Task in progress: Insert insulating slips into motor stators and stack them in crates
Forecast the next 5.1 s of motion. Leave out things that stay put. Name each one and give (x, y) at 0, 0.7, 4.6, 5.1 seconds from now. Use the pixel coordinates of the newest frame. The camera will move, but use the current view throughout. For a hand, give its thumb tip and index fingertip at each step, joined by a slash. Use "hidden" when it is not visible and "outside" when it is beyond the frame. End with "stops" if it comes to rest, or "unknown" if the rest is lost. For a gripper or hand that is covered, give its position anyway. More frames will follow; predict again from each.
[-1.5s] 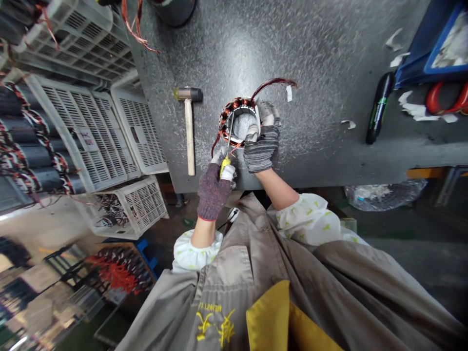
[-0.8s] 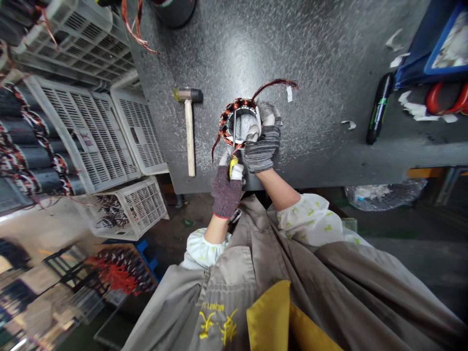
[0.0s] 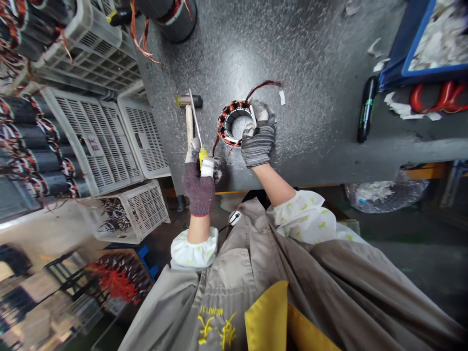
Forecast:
copper-wound motor stator: (237, 124) (236, 124) (240, 129) (248, 152)
yellow-handled screwdriver: (230, 157) (227, 156) hidden outside
black and green marker: (367, 108) (367, 108) hidden (342, 113)

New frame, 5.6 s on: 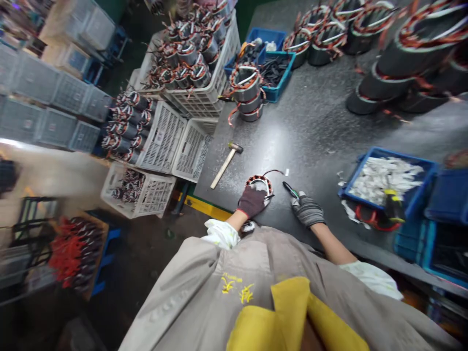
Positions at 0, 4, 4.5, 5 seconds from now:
copper-wound motor stator: (259, 190) (230, 148) stops
black and green marker: (292, 192) (283, 202) (257, 207) hidden
left hand: (268, 200)/(263, 194) (156, 206)/(131, 202) (200, 217)/(196, 208) (238, 225)/(236, 212)
right hand: (294, 200)/(295, 192) (274, 207)/(275, 201) (256, 212)/(259, 211) unknown

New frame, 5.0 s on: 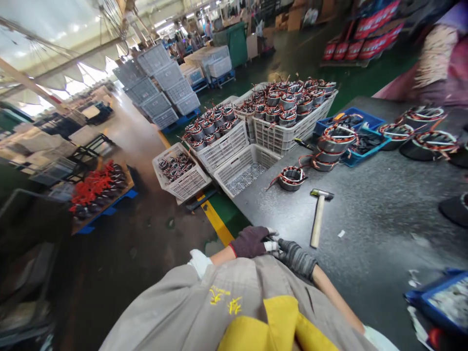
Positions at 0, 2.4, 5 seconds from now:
left hand: (278, 246)/(276, 234) (240, 209)/(239, 204) (252, 211)/(263, 203)

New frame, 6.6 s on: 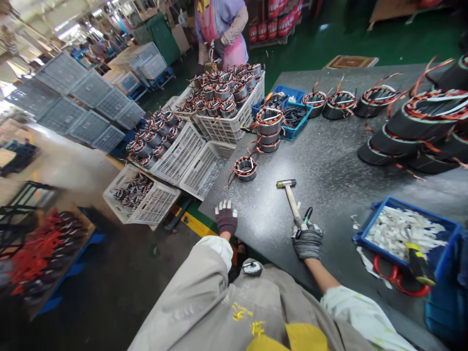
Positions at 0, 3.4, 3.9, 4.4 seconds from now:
black and green marker: (305, 220) (327, 217) stops
right hand: (296, 226)/(296, 221) (277, 242)/(278, 226) (257, 221)/(258, 213) (250, 229)/(255, 217)

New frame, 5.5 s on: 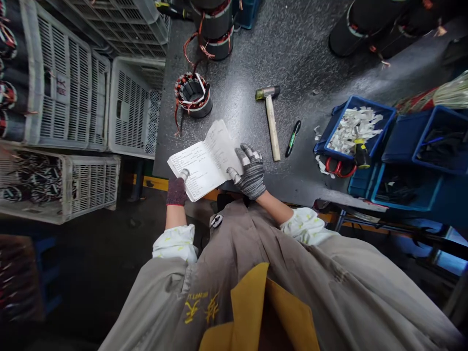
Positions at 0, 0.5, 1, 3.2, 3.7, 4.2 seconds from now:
paper notebook: (208, 164) (198, 168) (209, 161) (209, 157) stops
blue pen: hidden hidden hidden (256, 170) (248, 170) (243, 161)
right hand: (229, 169)/(233, 150) (205, 194)/(204, 177) (249, 160)/(249, 156) (255, 161)/(248, 164) (237, 165)/(238, 159) (234, 157)/(236, 155)

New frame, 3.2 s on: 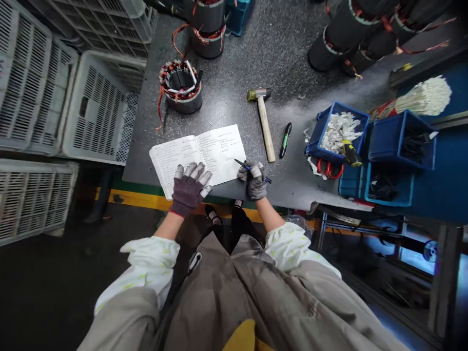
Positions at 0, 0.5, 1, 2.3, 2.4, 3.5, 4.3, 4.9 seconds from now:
blue pen: (252, 171) (244, 170) (237, 161) (240, 163) (240, 162) (223, 131) (226, 134) (223, 135)
left hand: (215, 188)/(212, 177) (215, 186)/(216, 181) (208, 190)/(218, 180) (214, 185)/(219, 172) (214, 185)/(219, 172) (212, 164)/(213, 149) stops
right hand: (252, 160)/(242, 165) (232, 164)/(231, 159) (228, 155)/(228, 156) (221, 158)/(228, 159) (220, 157)/(228, 159) (202, 126)/(211, 131) (204, 131)/(212, 133) (207, 132)/(212, 134)

